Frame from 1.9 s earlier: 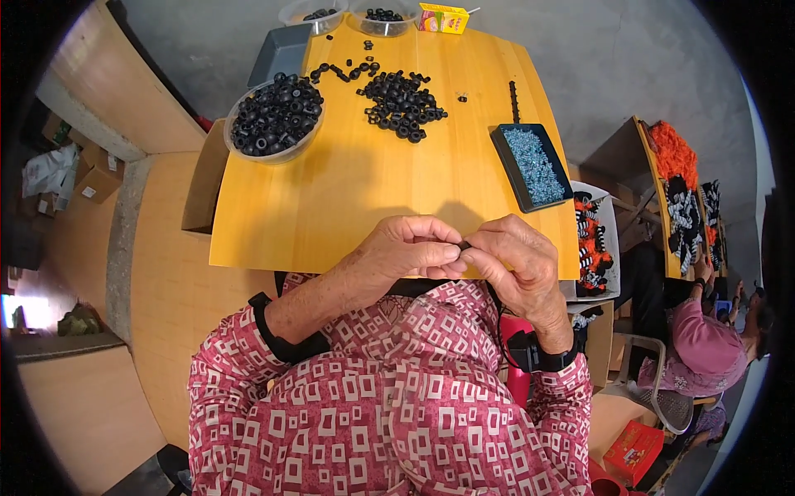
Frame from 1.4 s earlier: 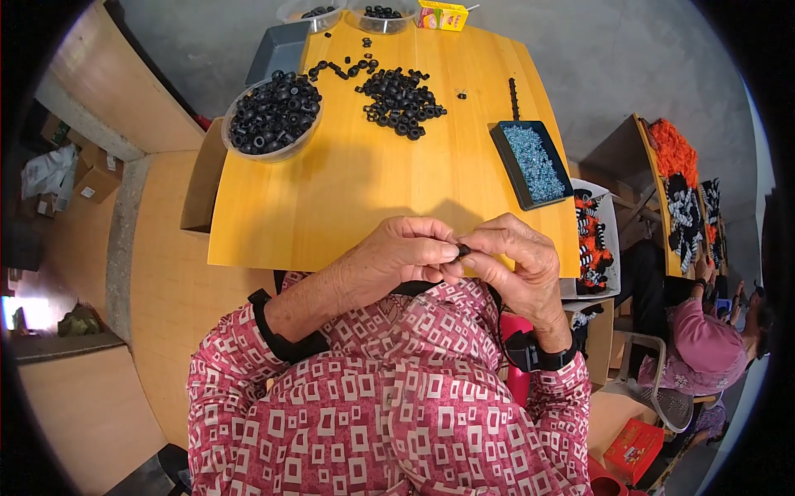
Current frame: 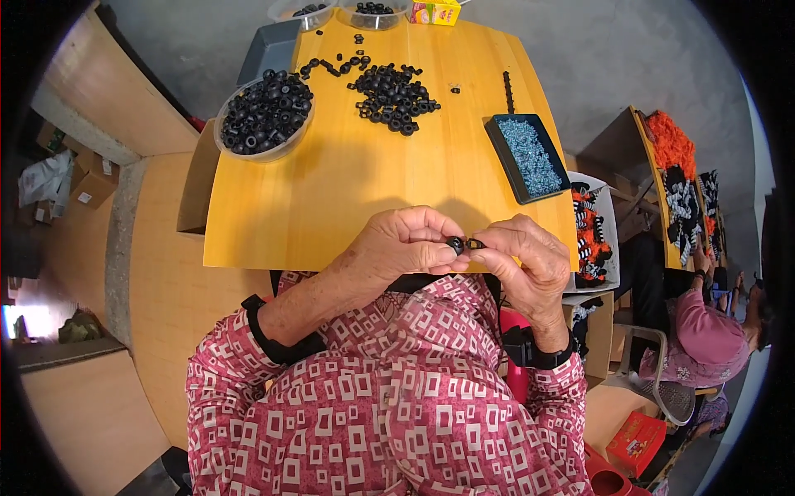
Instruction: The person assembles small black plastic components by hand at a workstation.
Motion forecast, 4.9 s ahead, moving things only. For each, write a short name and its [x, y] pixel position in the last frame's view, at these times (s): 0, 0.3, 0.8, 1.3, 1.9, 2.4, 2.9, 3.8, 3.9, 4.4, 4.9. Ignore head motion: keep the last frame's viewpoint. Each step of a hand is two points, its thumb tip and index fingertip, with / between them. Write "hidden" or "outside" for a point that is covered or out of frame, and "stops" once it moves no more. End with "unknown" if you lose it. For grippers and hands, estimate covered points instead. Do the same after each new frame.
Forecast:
black plastic ring: [455, 246] [458, 249] [454, 253] [450, 241] [446, 235] [444, 224] [444, 230] [445, 214] [440, 211] [443, 207] [439, 220]
small black plastic insert: [475, 244] [473, 247] [462, 253] hidden hidden hidden [449, 226] hidden hidden hidden [446, 217]
left hand: [449, 249]/[459, 238] [450, 256]/[460, 241] [450, 258]/[455, 246] [446, 248]/[455, 237] [443, 235]/[450, 231] [438, 226]/[443, 220] [436, 231]/[439, 232] [437, 216]/[442, 214] [434, 214]/[438, 212] [432, 209]/[439, 209] [432, 222]/[437, 223]
right hand: [472, 253]/[480, 238] [470, 257]/[478, 240] [472, 265]/[471, 246] [456, 256]/[460, 233] [442, 249]/[451, 220] [438, 234]/[451, 210] [440, 239]/[456, 219] [444, 225]/[456, 212] [437, 222]/[450, 214] [429, 220]/[453, 213] [436, 227]/[458, 223]

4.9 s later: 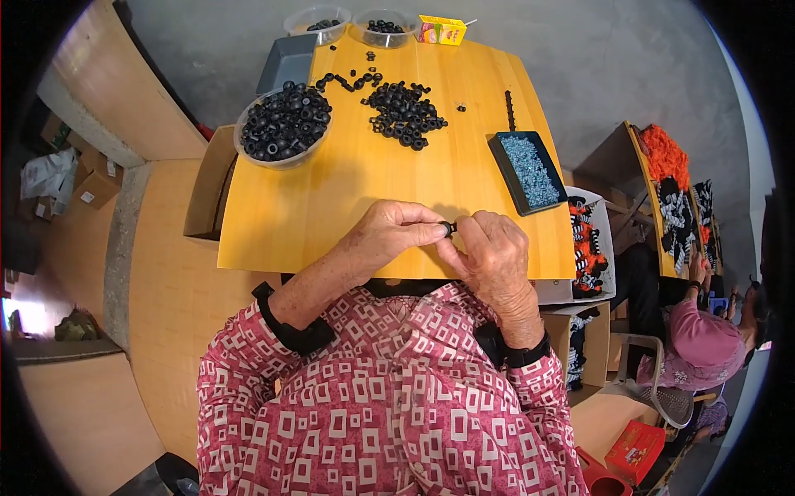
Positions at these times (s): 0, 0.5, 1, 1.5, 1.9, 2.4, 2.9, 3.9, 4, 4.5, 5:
black plastic ring: [447, 229] [445, 223] [445, 211] [449, 217] [443, 222] [441, 223] [447, 219] [442, 224] [444, 228] [438, 229] [425, 233]
left hand: [441, 231]/[444, 233] [442, 228]/[446, 228] [436, 214]/[447, 212] [437, 211]/[447, 213] [436, 223]/[443, 228] [436, 221]/[440, 226] [436, 213]/[445, 222] [439, 232]/[442, 232] [439, 234]/[442, 232] [440, 189]/[454, 196] [426, 173]/[465, 197]
right hand: [444, 237]/[465, 232] [443, 232]/[461, 228] [431, 226]/[456, 214] [441, 224]/[459, 212] [435, 229]/[461, 233] [438, 229]/[460, 234] [438, 229]/[465, 230] [438, 238]/[462, 234] [440, 240]/[464, 238] [430, 231]/[451, 225] [414, 237]/[432, 229]

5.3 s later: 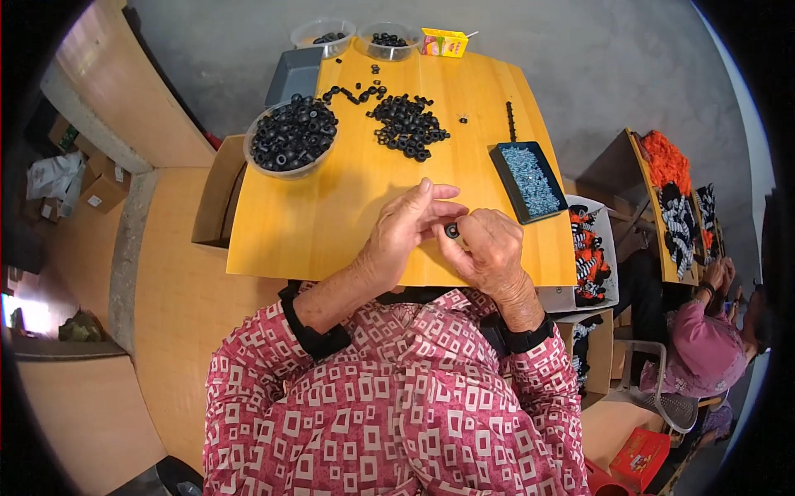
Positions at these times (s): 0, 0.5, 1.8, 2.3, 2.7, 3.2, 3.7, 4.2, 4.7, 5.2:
black plastic ring: [452, 231] [459, 223] [188, 134] hidden hidden hidden hidden hidden hidden hidden
left hand: [422, 180]/[455, 194] [438, 209]/[450, 206] [190, 145]/[198, 127] [212, 187]/[207, 176] [275, 215]/[290, 199] [326, 240]/[343, 229] [315, 240]/[331, 228] [320, 232]/[334, 224] [353, 229]/[365, 224] [375, 235]/[384, 233]
right hand: [441, 231]/[461, 235] [453, 227]/[476, 232] [445, 238]/[458, 242] [446, 241]/[456, 244] [436, 236]/[448, 237] [484, 120]/[487, 121] [468, 118]/[474, 117] [464, 132]/[468, 130] [483, 139]/[487, 137] [545, 150]/[545, 151]

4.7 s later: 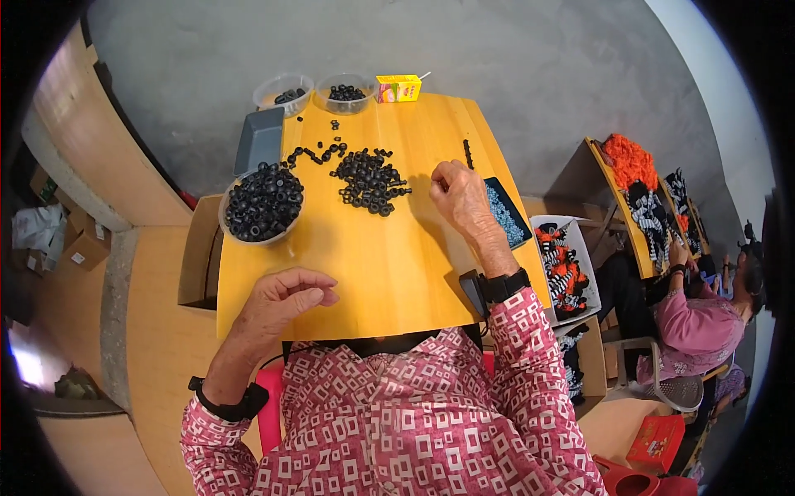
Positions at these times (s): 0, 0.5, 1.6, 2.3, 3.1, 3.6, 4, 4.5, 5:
left hand: [320, 292]/[331, 285] [340, 296]/[350, 291] [395, 254]/[407, 257] [382, 256]/[390, 259] [384, 262]/[386, 259] [379, 265]/[382, 264] [375, 264]/[380, 263] unknown
right hand: [438, 183]/[441, 181] [498, 186]/[498, 187] [408, 277]/[401, 240] [397, 271]/[383, 243] [496, 219]/[496, 199] [498, 225]/[497, 213] [489, 230]/[487, 219] [476, 225]/[473, 215] [498, 211]/[497, 202]

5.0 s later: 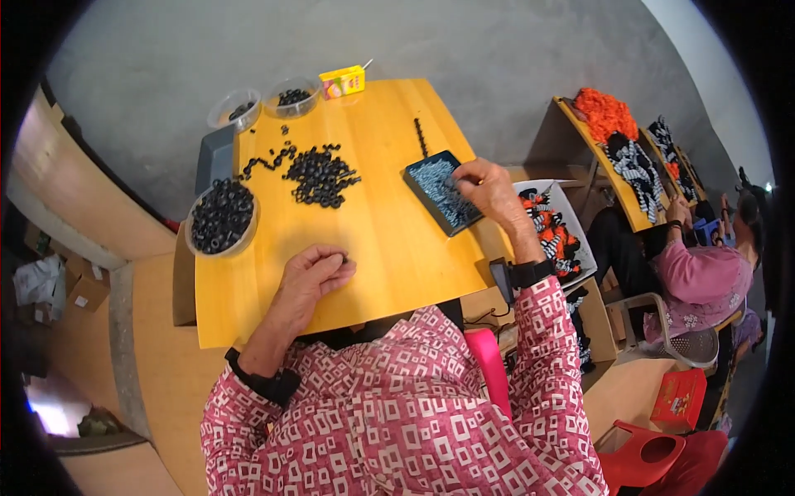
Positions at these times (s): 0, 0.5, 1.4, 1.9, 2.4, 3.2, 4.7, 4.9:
small black plastic insert: [344, 259] [340, 263] hidden hidden hidden [246, 236] hidden hidden
pinch of tiny blue clips: [452, 182] [453, 183] [357, 199] [345, 224] stops
left hand: [336, 256]/[342, 253] [332, 261]/[339, 259] [348, 206]/[346, 208] [323, 201]/[328, 204] [304, 220]/[309, 222] [232, 231]/[243, 228] [291, 269]/[302, 267] [291, 263]/[303, 262]
right hand: [460, 185]/[457, 176] [459, 186]/[457, 175] [378, 195]/[371, 192] [372, 220]/[367, 206] [348, 311]/[330, 271] [374, 228]/[360, 204] [384, 243]/[384, 231] [378, 241]/[378, 231]

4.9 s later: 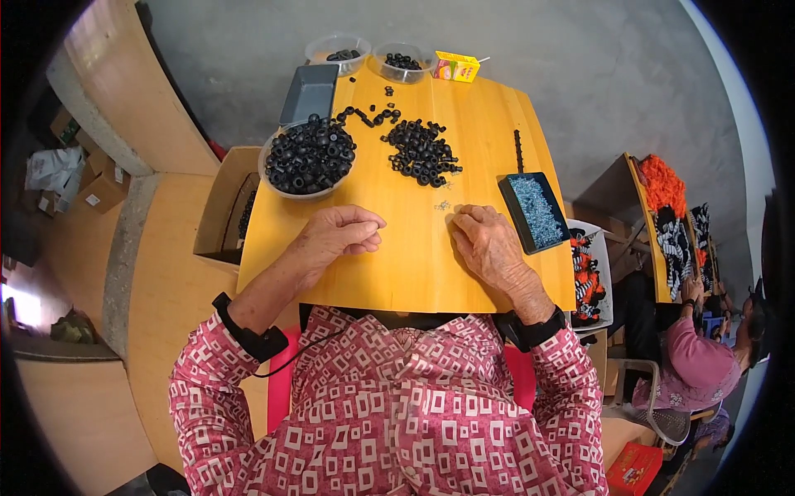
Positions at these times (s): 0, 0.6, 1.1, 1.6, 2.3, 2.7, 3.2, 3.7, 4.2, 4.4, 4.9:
small black plastic insert: hidden hidden hidden hidden [413, 214] [394, 218] [367, 223] [368, 244] [366, 239] [369, 240] [374, 219]
pinch of tiny blue clips: [443, 205] [458, 203] [469, 202] stops
small black plastic cap: hidden hidden hidden hidden hidden hidden hidden hidden [436, 189] [427, 203] [416, 219]
left hand: [373, 224]/[382, 227] [379, 221]/[386, 223] [386, 221]/[389, 219] [428, 225]/[424, 224] [406, 207]/[411, 213] [307, 179]/[315, 174] [355, 223]/[363, 219] [361, 244]/[366, 237] [360, 239]/[366, 235] [361, 239]/[368, 234] [367, 215]/[375, 221]
right hand: [457, 232]/[459, 221] [444, 240]/[458, 202] [481, 212]/[479, 198] [466, 230]/[462, 210] [422, 220]/[422, 214] [413, 169]/[413, 161] [384, 232]/[380, 220] [430, 200]/[430, 189] [438, 192]/[440, 187] [431, 206]/[431, 198] [418, 229]/[409, 204]

